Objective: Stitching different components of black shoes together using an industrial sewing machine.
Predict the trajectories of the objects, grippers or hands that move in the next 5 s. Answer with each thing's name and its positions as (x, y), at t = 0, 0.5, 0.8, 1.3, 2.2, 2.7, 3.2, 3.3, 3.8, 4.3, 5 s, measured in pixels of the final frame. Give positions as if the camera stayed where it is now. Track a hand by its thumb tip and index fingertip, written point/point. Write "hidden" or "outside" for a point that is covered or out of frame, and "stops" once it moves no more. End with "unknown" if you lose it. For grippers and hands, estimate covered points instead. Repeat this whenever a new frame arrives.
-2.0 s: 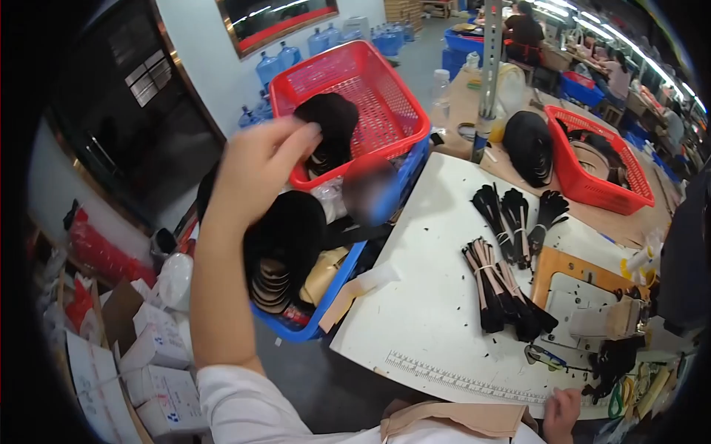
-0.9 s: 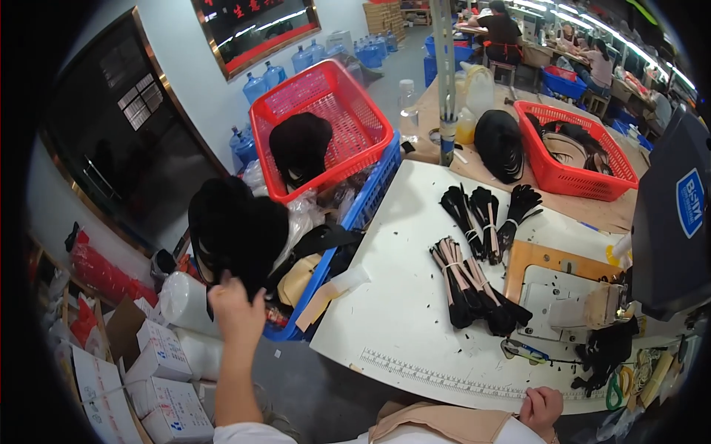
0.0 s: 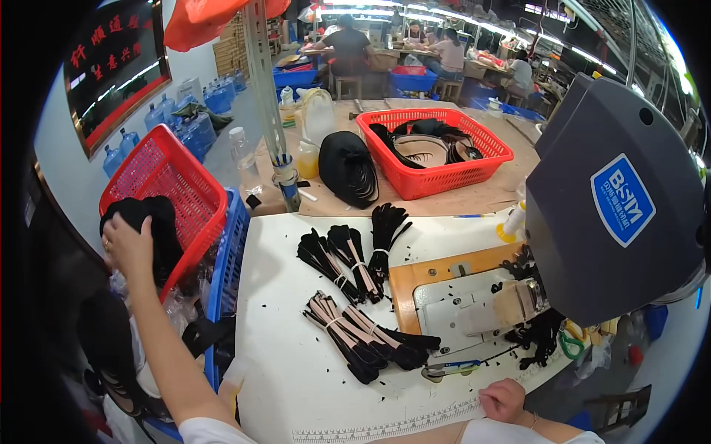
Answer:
stack of black shoe uppers: (126, 228) (142, 228) stops
stack of black shoe uppers: (349, 168) (349, 168) (351, 159) (354, 143) (303, 160) (203, 138) (186, 167) (217, 173) (200, 188) (196, 182) (196, 182)
left hand: (141, 217)/(114, 214) (318, 237)/(312, 233) (327, 238)/(323, 233) (323, 234)/(320, 230) (334, 222)/(331, 220) (338, 222)/(333, 221) (354, 217)/(353, 209) (363, 211)/(357, 206) (341, 223)/(333, 221) (321, 227)/(319, 225) (309, 219)/(307, 214)
right hand: (481, 400)/(482, 395) (392, 180)/(390, 177) (355, 180)/(369, 157) (357, 188)/(367, 179) (352, 219)/(342, 210) (254, 194)/(258, 170) (230, 140)/(210, 143) (252, 155)/(239, 162) (227, 183)/(239, 193) (261, 177)/(255, 157) (418, 147)/(418, 152)

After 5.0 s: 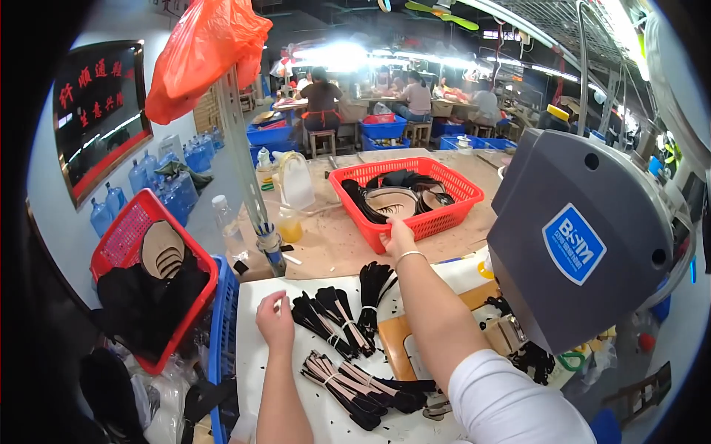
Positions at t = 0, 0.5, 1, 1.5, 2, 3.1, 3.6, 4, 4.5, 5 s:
stack of black shoe uppers: (404, 180) (404, 180) (404, 180) (413, 165) (411, 168) (288, 278) (306, 289) (295, 293) (243, 318) (243, 341)
stack of black shoe uppers: (435, 200) (435, 200) (430, 220) hidden hidden (424, 228) stops
left hand: (285, 298)/(282, 293) (343, 254)/(332, 241) (343, 265)/(332, 252) (355, 271)/(343, 253) (356, 270)/(344, 254) (362, 262)/(347, 248) (370, 260)/(355, 246) (360, 265)/(345, 252) stops
right hand: (387, 210)/(388, 214) (356, 259)/(350, 265) (420, 201)/(424, 212) (394, 143)/(446, 169) (398, 158)/(440, 167) (309, 322)/(332, 252) (344, 293)/(324, 268) (324, 322)/(316, 266) (278, 360)/(243, 359) (273, 375)/(247, 376)

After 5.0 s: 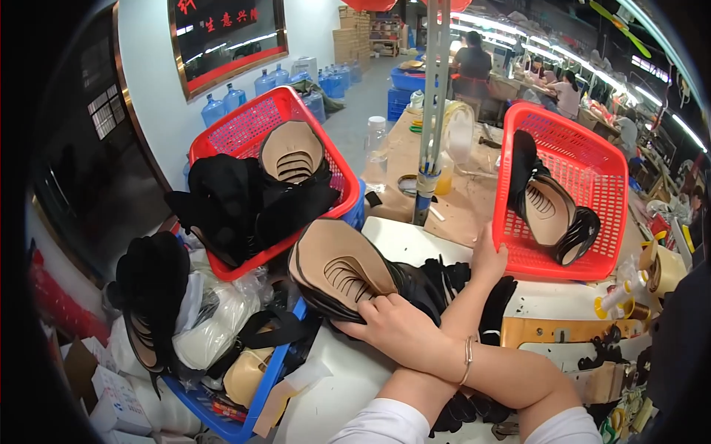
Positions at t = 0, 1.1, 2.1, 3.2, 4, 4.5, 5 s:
red plastic basket: (561, 192) (556, 198) (567, 199) (606, 248) hidden hidden hidden
stack of black shoe uppers: (355, 280) (371, 264) (386, 269) stops
stack of black shoe uppers: (577, 235) (577, 235) (578, 234) outside (468, 429) (457, 414) (467, 418)
left hand: (501, 243)/(495, 220) (489, 239)/(484, 218) (499, 243)/(493, 220) outside/(321, 440) (441, 439)/(464, 408) (416, 432)/(410, 408) outside
right hand: (371, 328)/(340, 318) (325, 296)/(328, 258) (585, 229)/(586, 238) (449, 443)/(463, 439) unknown

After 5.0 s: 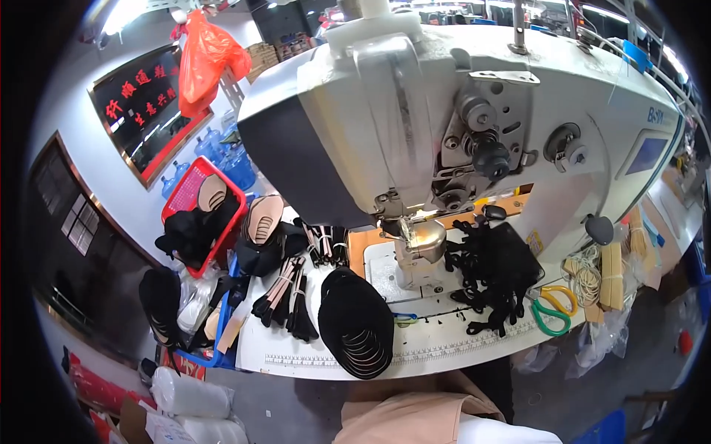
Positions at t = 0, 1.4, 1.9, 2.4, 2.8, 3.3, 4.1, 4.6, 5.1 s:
stack of black shoe uppers: (355, 322) (355, 322) (355, 322) (314, 281) (319, 279) (316, 277) (321, 283) stops
small black looped strap: hidden hidden hidden hidden (481, 287) (488, 268) (432, 316) (411, 333) (414, 328)
left hand: (346, 413)/(344, 409) (342, 407)/(342, 403) (371, 411)/(365, 403) (324, 342)/(314, 333) (317, 336)/(307, 327) (318, 338)/(311, 332) (411, 324)/(414, 315) (397, 324)/(401, 332) (392, 319)/(405, 320)
right hand: (501, 413)/(495, 417) (507, 421)/(504, 420) (485, 403)/(483, 395) (488, 363)/(483, 355) (486, 298)/(483, 286) (499, 261)/(494, 266) (440, 321)/(444, 316) (424, 331)/(424, 332) (434, 323)/(428, 328)

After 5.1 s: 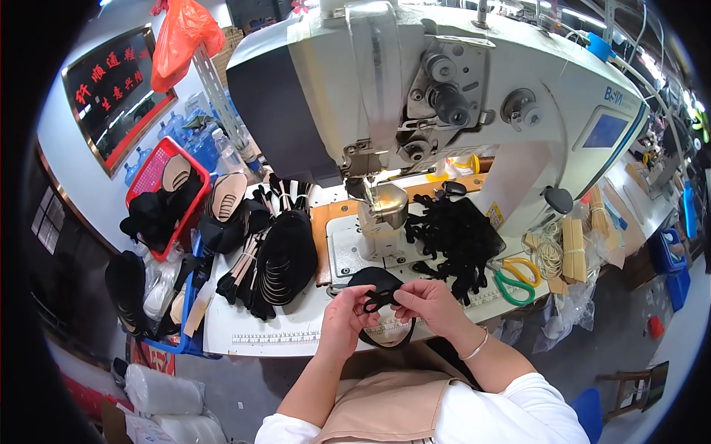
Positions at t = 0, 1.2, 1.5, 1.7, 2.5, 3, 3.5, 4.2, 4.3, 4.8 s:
single black shoe upper: (380, 295) (371, 295) (374, 299) (375, 299) (373, 310) stops
small black looped strap: (380, 299) (391, 306) (384, 293) (383, 290) (376, 267) (381, 283) (391, 282) (376, 278) stops
left hand: (358, 290)/(370, 292) (375, 303)/(371, 306) (368, 288)/(369, 290) (365, 290)/(370, 288) (384, 283)/(394, 278) (373, 294)/(377, 285) (373, 288)/(375, 289) (369, 284)/(366, 283) (376, 286)/(375, 279) (371, 288)/(372, 277)
right hand: (400, 293)/(393, 299) (382, 312)/(383, 304) (392, 295)/(387, 300) (400, 286)/(396, 294) (395, 297)/(395, 286) (399, 271)/(394, 271) (385, 291)/(384, 281) (391, 283)/(386, 287) (387, 285)/(385, 290) (386, 287)/(386, 291)

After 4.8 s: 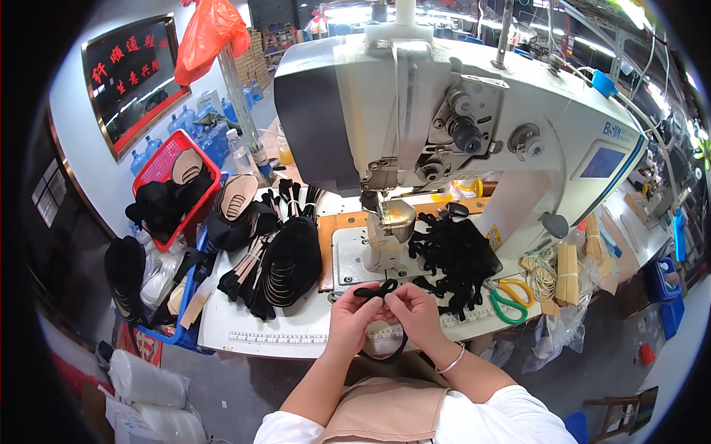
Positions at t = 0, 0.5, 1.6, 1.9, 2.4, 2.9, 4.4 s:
small black looped strap: (377, 290) (377, 293) (389, 297) (389, 295) (385, 286) (383, 286) (374, 298)
left hand: (374, 297)/(376, 287) (376, 294)/(377, 290) (370, 299)/(371, 301) (369, 300)/(368, 300) (370, 293)/(373, 286) (375, 297)/(377, 287) (377, 305)/(380, 296)
right hand: (388, 297)/(388, 301) (386, 302)/(391, 306) (378, 301)/(380, 297) (378, 299)/(380, 295) (393, 288)/(385, 286) (390, 290)/(386, 289) (385, 302)/(388, 295)

